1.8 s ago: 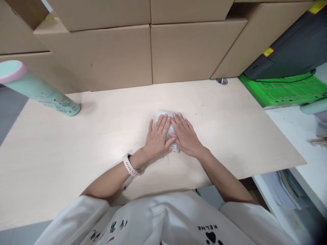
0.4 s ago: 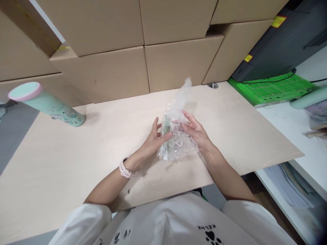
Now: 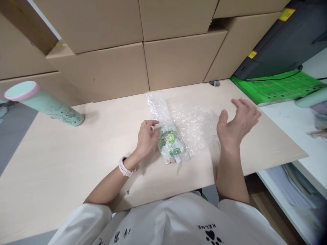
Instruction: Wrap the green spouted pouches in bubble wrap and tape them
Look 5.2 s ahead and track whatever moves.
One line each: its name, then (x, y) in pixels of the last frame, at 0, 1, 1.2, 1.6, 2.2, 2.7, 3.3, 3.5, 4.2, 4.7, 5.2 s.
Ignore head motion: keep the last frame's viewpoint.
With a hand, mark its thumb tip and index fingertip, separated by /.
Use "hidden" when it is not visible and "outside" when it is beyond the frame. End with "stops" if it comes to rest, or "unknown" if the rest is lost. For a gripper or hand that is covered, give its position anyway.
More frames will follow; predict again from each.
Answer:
green and white spouted pouch: (170, 142) (164, 135) (163, 135) (191, 119) (156, 136) (158, 136) (162, 138) (166, 135) (168, 136) (174, 133) (178, 134)
clear bubble wrap sheet with orange tape: (184, 129) (178, 119) (178, 120) (184, 118) (187, 116) (188, 116) (189, 116) (189, 116) (192, 119) (190, 121) (186, 122)
left hand: (156, 130)/(159, 123) (169, 141)/(169, 136) (165, 139)/(160, 142) (144, 134)/(143, 131) (141, 132)/(142, 128) (142, 133)/(143, 128) (162, 143)/(163, 123) (174, 149)/(174, 132) (167, 138)/(163, 127) (178, 150)/(179, 134) (177, 151)/(184, 139)
right hand: (223, 111)/(228, 101) (170, 136)/(170, 135) (168, 136)/(172, 138) (199, 119)/(202, 121) (163, 134)/(167, 137) (166, 135)/(165, 130) (163, 137)/(162, 140) (168, 138)/(169, 140) (177, 134)/(174, 135) (173, 139)/(171, 138) (188, 128)/(186, 129)

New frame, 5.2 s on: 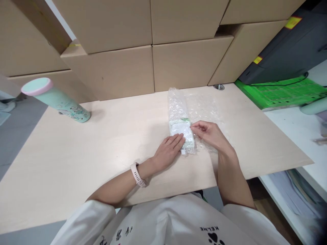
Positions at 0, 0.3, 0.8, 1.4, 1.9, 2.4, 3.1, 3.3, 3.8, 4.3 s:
green and white spouted pouch: (182, 135) (179, 134) (178, 134) (178, 134) (176, 135) (175, 133) (172, 144) (175, 135) (170, 128) (174, 129)
clear bubble wrap sheet with orange tape: (190, 122) (189, 120) (176, 121) (178, 121) (176, 120) (174, 118) (173, 143) (177, 134) (171, 128) (175, 127)
left hand: (180, 151)/(187, 140) (171, 137)/(167, 127) (184, 152)/(187, 137) (183, 152)/(184, 140) (183, 151)/(187, 135) (185, 152)/(184, 143) (159, 124)/(167, 115) (177, 145)/(171, 113) unknown
right hand: (192, 128)/(190, 130) (184, 135)/(183, 131) (179, 141)/(176, 140) (191, 132)/(200, 137) (187, 139)/(184, 141) (179, 134)/(182, 131) (180, 147)/(174, 133) (182, 137)/(181, 126) (180, 128)/(184, 114) (173, 134)/(171, 120)

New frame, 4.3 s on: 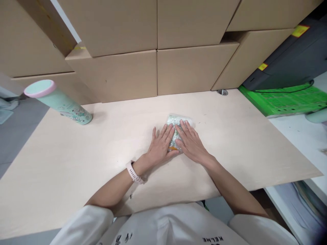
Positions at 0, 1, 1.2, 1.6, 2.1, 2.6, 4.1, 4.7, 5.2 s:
green and white spouted pouch: (177, 134) (179, 137) (177, 142) (171, 147) (176, 150) (167, 144) (182, 140) (180, 141) (165, 144)
clear bubble wrap sheet with orange tape: (177, 132) (179, 122) (181, 130) (186, 129) (199, 123) (212, 119) (207, 129) (205, 132) (205, 132)
left hand: (180, 151)/(176, 128) (172, 142)/(169, 124) (173, 139)/(167, 125) (162, 134)/(154, 119) (185, 158)/(184, 148) (165, 134)/(161, 138) (150, 140)/(150, 141) stops
right hand: (176, 140)/(174, 125) (189, 131)/(199, 115) (192, 128)/(195, 116) (210, 123)/(212, 114) (224, 125)/(226, 115) (255, 121)/(263, 110) (181, 141)/(186, 127) (183, 140)/(183, 125) (167, 143)/(168, 135)

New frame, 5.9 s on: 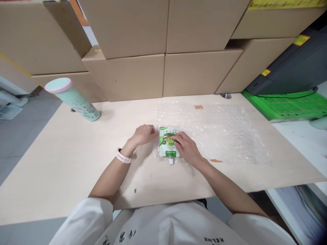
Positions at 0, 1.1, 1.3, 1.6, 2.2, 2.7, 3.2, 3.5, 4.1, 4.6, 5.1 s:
green and white spouted pouch: (170, 142) (182, 142) (182, 142) (181, 143) (182, 143) (184, 145) (187, 143) (187, 144) (183, 141) stops
clear bubble wrap sheet with orange tape: (209, 132) (208, 128) (205, 128) (205, 128) (205, 128) (201, 130) (198, 130) (198, 130) (196, 129) (185, 129) (186, 131)
left hand: (157, 132)/(154, 136) (179, 144)/(186, 137) (186, 157)/(193, 147) (186, 158)/(191, 147) (180, 147)/(182, 137) (185, 147)/(181, 134) (193, 165)/(198, 148) (192, 166)/(198, 148) (189, 154)/(180, 134) (189, 158)/(197, 151) (188, 163)/(192, 159)
right hand: (177, 142)/(169, 138) (181, 142)/(179, 140) (183, 145)/(182, 145) (191, 140)/(187, 142) (190, 137)/(186, 136) (183, 138)/(181, 140) (182, 142)/(181, 142) (182, 145)/(182, 147) (192, 142)/(191, 144) (192, 151)/(189, 153) (199, 140)/(205, 144)

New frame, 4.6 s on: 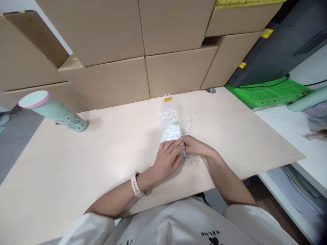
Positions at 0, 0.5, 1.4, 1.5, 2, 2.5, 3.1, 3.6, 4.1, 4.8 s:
green and white spouted pouch: (172, 138) (173, 140) (171, 140) (171, 138) (170, 154) (172, 143) (167, 141) (167, 141) (165, 136) (165, 142)
clear bubble wrap sheet with orange tape: (174, 128) (176, 130) (172, 129) (172, 125) (169, 148) (173, 143) (167, 139) (168, 139) (165, 137) (177, 130)
left hand: (180, 156)/(186, 149) (180, 161)/(184, 157) (179, 154)/(179, 156) (179, 152)/(178, 151) (168, 138)/(172, 127) (174, 142)/(163, 118) (165, 136)/(161, 120) (164, 139)/(163, 126) (158, 131)/(151, 119) (160, 129)/(167, 129)
right hand: (183, 149)/(180, 151) (189, 137)/(195, 140) (175, 137)/(180, 135) (174, 136)/(177, 132) (174, 150)/(168, 136) (180, 135)/(183, 127) (168, 140)/(165, 127) (165, 141)/(163, 128) (173, 134)/(177, 121) (182, 127)/(181, 116)

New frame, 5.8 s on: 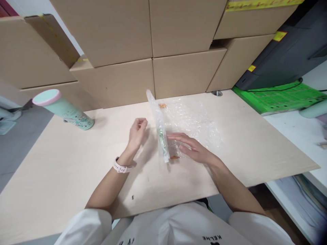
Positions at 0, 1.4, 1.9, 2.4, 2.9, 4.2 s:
green and white spouted pouch: (163, 143) (157, 146) (142, 151) (147, 153) (145, 152) (149, 151)
left hand: (147, 121)/(147, 122) (149, 148)/(149, 140) (135, 141)/(134, 138) (139, 144)/(137, 140) (133, 143)/(131, 137) (142, 148)/(141, 146)
right hand: (179, 146)/(168, 138) (166, 145)/(168, 147) (152, 153)/(152, 147) (148, 149)/(150, 141) (147, 149)/(147, 141) (152, 166)/(149, 160)

